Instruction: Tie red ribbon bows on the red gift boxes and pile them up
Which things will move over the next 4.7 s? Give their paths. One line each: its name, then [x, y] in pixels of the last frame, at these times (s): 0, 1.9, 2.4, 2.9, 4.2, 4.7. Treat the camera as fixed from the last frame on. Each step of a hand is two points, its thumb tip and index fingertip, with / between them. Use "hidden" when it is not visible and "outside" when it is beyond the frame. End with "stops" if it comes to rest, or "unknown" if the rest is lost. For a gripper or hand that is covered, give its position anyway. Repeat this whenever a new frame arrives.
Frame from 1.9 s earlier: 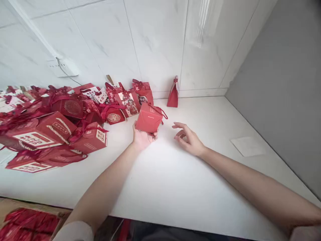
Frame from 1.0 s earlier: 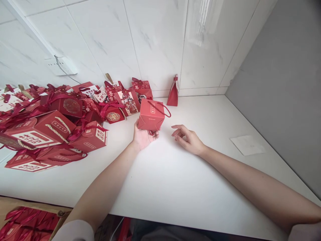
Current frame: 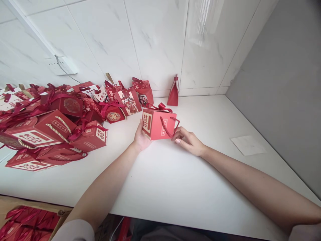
red gift box with ribbon bow: [159, 125] [171, 133] [171, 132] [171, 132] [166, 124] [167, 124]
left hand: [143, 119]/[156, 118] [163, 141]/[160, 123] [168, 146]/[159, 119] [168, 145]/[160, 119] [161, 129]/[160, 122] [159, 128]/[160, 122]
right hand: [176, 140]/[174, 134] [183, 125]/[179, 120] [183, 125]/[179, 120] [183, 125]/[179, 121] [175, 134]/[176, 117] [176, 134]/[176, 117]

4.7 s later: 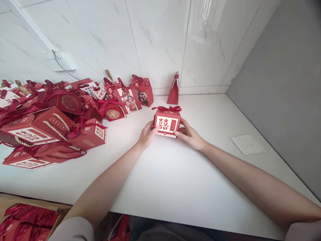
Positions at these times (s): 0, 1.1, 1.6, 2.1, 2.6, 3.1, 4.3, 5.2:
red gift box with ribbon bow: [167, 123] [167, 123] [167, 123] [167, 123] [167, 123] [167, 122] [168, 122] [152, 117]
left hand: [159, 127]/[160, 120] [159, 127]/[160, 121] [159, 127]/[160, 120] [159, 127]/[160, 120] [159, 127]/[160, 120] [159, 127]/[160, 120] [157, 126]/[161, 120] [142, 119]/[159, 122]

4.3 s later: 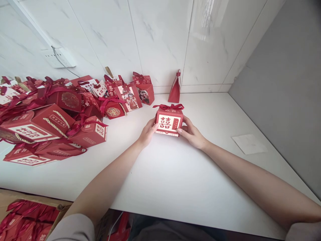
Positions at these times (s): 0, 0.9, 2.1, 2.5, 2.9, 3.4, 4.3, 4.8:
red gift box with ribbon bow: [169, 120] [152, 115] [156, 116] [169, 118] [165, 123] [155, 117] stops
left hand: [158, 124]/[162, 118] [143, 117]/[160, 121] [148, 118]/[163, 118] [153, 119]/[161, 116] [151, 118]/[161, 116] [141, 115]/[155, 113] [142, 116]/[156, 113] [142, 115]/[159, 113]
right hand: [178, 130]/[179, 113] [181, 127]/[177, 116] [179, 129]/[175, 118] [177, 132]/[178, 116] [177, 136]/[178, 116] [177, 133]/[177, 118] [177, 133]/[175, 120] [177, 133]/[175, 120]

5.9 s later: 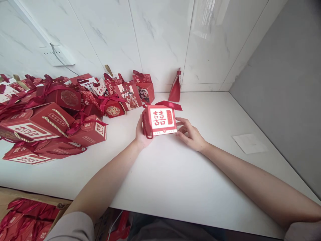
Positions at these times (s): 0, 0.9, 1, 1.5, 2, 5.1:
red gift box with ribbon bow: [160, 120] [162, 131] [162, 131] [171, 129] [164, 147] hidden
left hand: [142, 114]/[158, 113] [138, 113]/[145, 123] [139, 113]/[150, 118] [151, 124]/[150, 116] [143, 115]/[143, 116] outside
right hand: [177, 132]/[176, 119] [188, 119]/[180, 118] [188, 119]/[179, 117] [192, 117]/[178, 114] [194, 115]/[181, 118] [183, 125]/[179, 131]

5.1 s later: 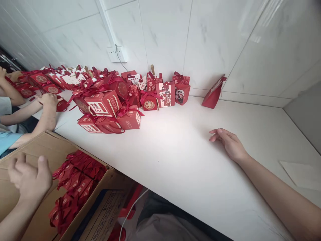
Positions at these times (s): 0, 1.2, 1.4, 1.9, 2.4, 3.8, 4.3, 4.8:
red gift box with ribbon bow: [129, 118] [129, 118] [129, 118] [188, 141] [188, 147] [187, 143] [187, 143] [190, 146]
left hand: [55, 155]/[39, 147] [198, 112]/[197, 106] [192, 115]/[196, 114] [192, 132]/[192, 127] [197, 136]/[201, 131] [196, 132]/[194, 132] [197, 141]/[195, 130] [199, 146]/[193, 137]
right hand: [219, 129]/[211, 134] [218, 127]/[210, 128] [217, 128]/[209, 128] [211, 148]/[208, 130] [203, 153]/[197, 135] [196, 169]/[185, 169] [213, 157]/[214, 146] [212, 138]/[211, 149]

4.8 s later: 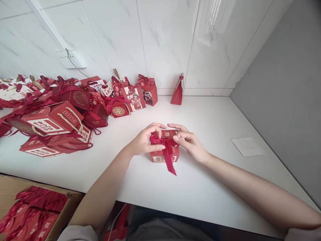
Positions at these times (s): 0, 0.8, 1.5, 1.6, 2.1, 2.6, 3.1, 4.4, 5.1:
red gift box with ribbon bow: [165, 147] [171, 151] [171, 151] [171, 151] [169, 151] stops
left hand: [165, 148]/[159, 140] [166, 139]/[158, 148] [166, 141]/[158, 150] [166, 140]/[158, 150] [169, 142]/[157, 151] [165, 134]/[167, 145] [163, 131]/[167, 141] stops
right hand: [174, 138]/[176, 147] [176, 133]/[183, 145] [175, 136]/[181, 148] [175, 137]/[183, 148] [175, 135]/[176, 137] [178, 152]/[180, 156] [176, 147]/[185, 151] [182, 151]/[181, 149] [176, 147]/[174, 148]

